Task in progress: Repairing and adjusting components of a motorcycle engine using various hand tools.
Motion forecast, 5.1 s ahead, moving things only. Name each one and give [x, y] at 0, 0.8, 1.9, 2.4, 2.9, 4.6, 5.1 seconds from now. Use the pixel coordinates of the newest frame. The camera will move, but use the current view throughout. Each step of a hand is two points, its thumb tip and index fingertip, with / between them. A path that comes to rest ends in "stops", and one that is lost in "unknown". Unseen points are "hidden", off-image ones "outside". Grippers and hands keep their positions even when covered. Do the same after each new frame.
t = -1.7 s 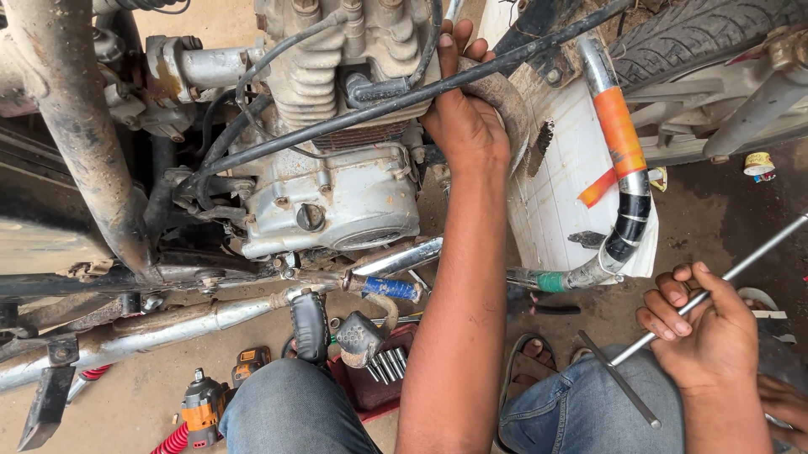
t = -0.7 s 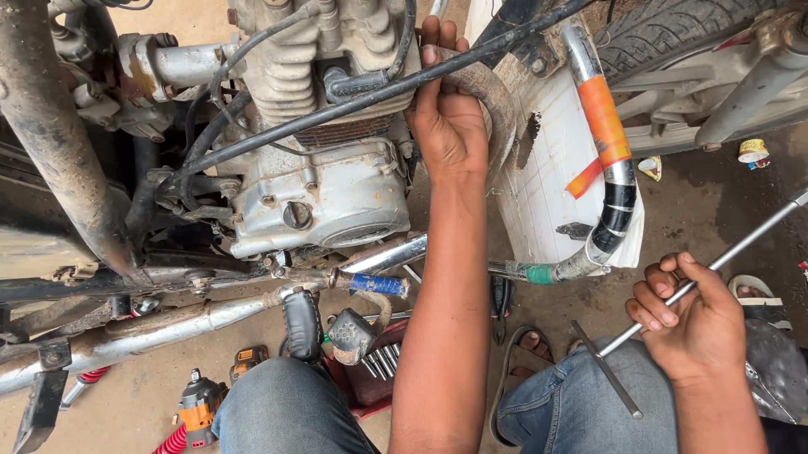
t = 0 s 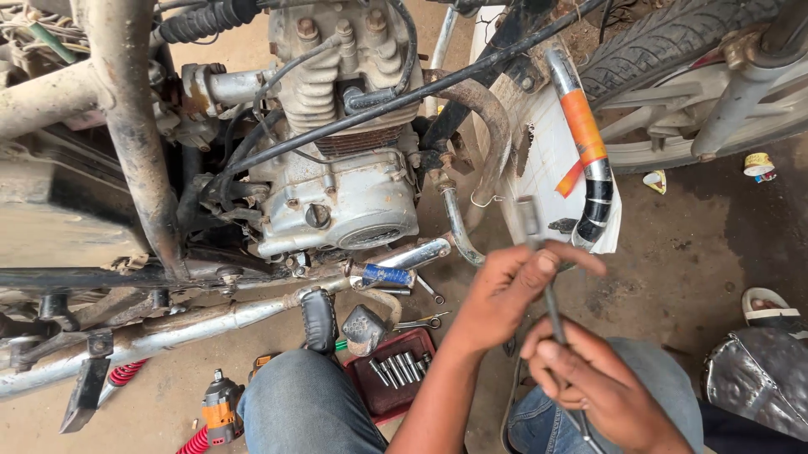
T-handle socket wrench: [553, 315] hidden [628, 187] [614, 243] [601, 294] stops
white plastic sheet with red print: [553, 158] [553, 158] [553, 158] [612, 205] [631, 196] [573, 156] [573, 156]
left hand: [529, 247]/[550, 268] [538, 198]/[529, 177] [563, 205]/[550, 173] [590, 231]/[595, 234] [604, 226]/[619, 210] [565, 193]/[569, 219] [575, 203]/[571, 223]

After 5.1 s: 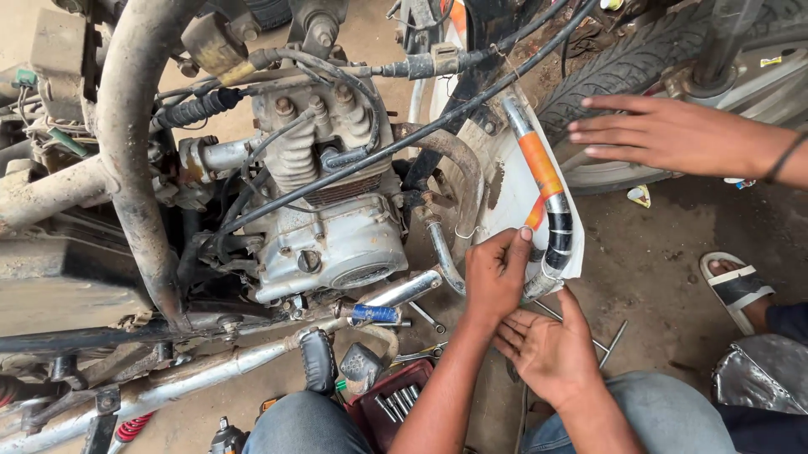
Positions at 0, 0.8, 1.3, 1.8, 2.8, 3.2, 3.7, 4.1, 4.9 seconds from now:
T-handle socket wrench: [555, 315] [555, 315] [555, 315] [555, 315] [555, 315] [555, 315] [555, 315] [555, 315] [533, 284]
white plastic sheet with red print: [524, 189] [604, 147] [596, 160] [613, 161] [650, 111] [650, 111] [540, 172] [523, 169] [471, 166]
left hand: [529, 228]/[531, 245] [528, 241]/[526, 273] [523, 236]/[529, 263] [526, 235]/[533, 253] [529, 235]/[532, 253] [528, 232]/[533, 251] [528, 233]/[535, 251] [528, 234]/[535, 246] [516, 224]/[520, 243]
right hand: [558, 284]/[495, 305] [682, 144]/[678, 154] [677, 171]/[660, 172] [767, 172]/[763, 174] [686, 191]/[668, 188] [596, 228]/[596, 189] [585, 222]/[601, 188] [540, 249]/[560, 217] [489, 175]/[500, 168]

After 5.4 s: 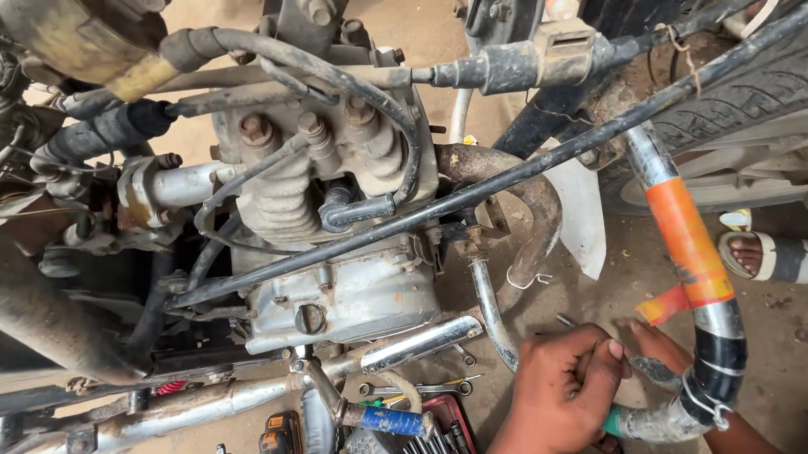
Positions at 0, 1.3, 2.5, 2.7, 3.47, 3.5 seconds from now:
T-handle socket wrench: [568, 323] [715, 385] [675, 355] [674, 319] [672, 267] [669, 262]
left hand: [612, 347]/[611, 370] [684, 387]/[684, 389] [552, 291]/[567, 289] [577, 333]/[566, 384] outside outside
right hand: [615, 338]/[623, 315] [770, 420]/[744, 373] [758, 319]/[742, 311] [774, 306]/[782, 299] [798, 221]/[778, 216] [791, 223]/[773, 215]

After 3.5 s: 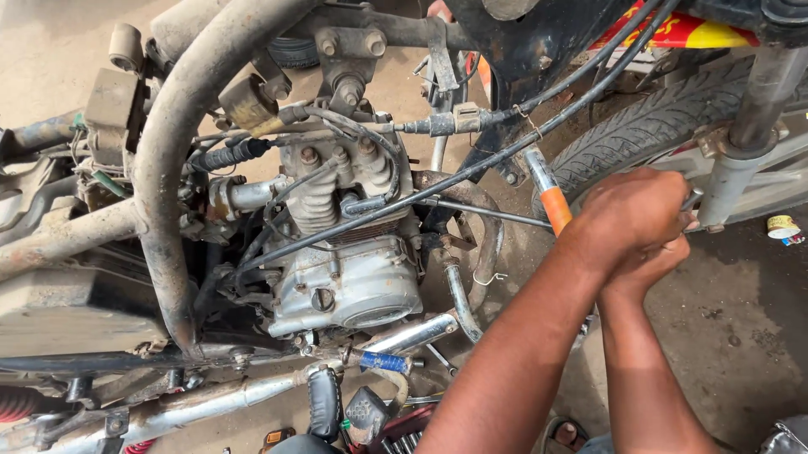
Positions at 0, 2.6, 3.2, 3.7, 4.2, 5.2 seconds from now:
T-handle socket wrench: [537, 222] [515, 229] [528, 231] [509, 229] [521, 235] [524, 236]
left hand: [678, 224]/[670, 207] [554, 249]/[546, 248] [560, 250]/[558, 241] [548, 248]/[541, 245] [546, 250]/[536, 246] [546, 250]/[547, 246]

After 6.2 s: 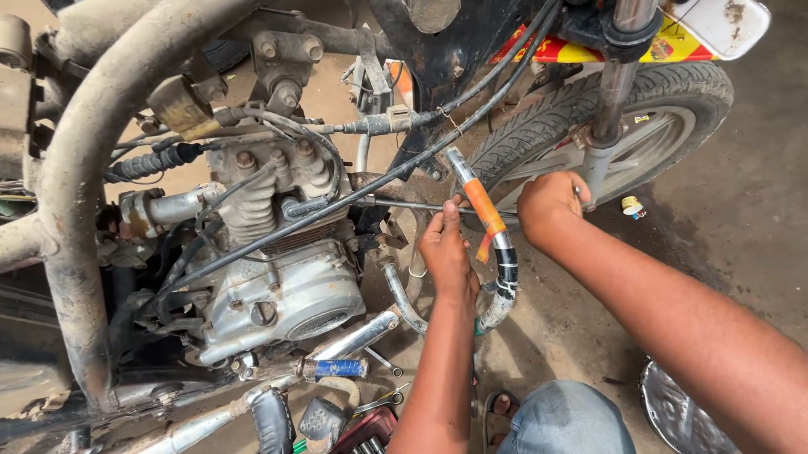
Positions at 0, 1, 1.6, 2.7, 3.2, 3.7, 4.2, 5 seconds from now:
right hand: [545, 214]/[547, 207] [524, 232]/[518, 225] [540, 204]/[539, 192] [534, 236]/[516, 229] [530, 203]/[536, 195] [495, 230]/[481, 213] [500, 222]/[508, 209] [525, 202]/[522, 191]

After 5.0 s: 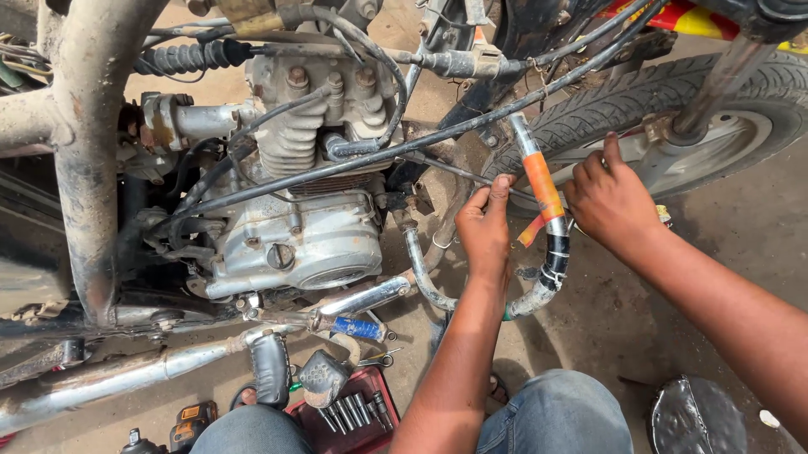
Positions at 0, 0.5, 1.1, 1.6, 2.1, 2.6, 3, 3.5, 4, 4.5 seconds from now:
right hand: [574, 201]/[573, 188] [579, 226]/[580, 240] [580, 204]/[558, 188] [589, 213]/[597, 226] [581, 219]/[566, 203] [592, 222]/[580, 201] [579, 206]/[573, 167] [606, 201]/[596, 202] [593, 224]/[584, 201] [613, 209]/[554, 230]

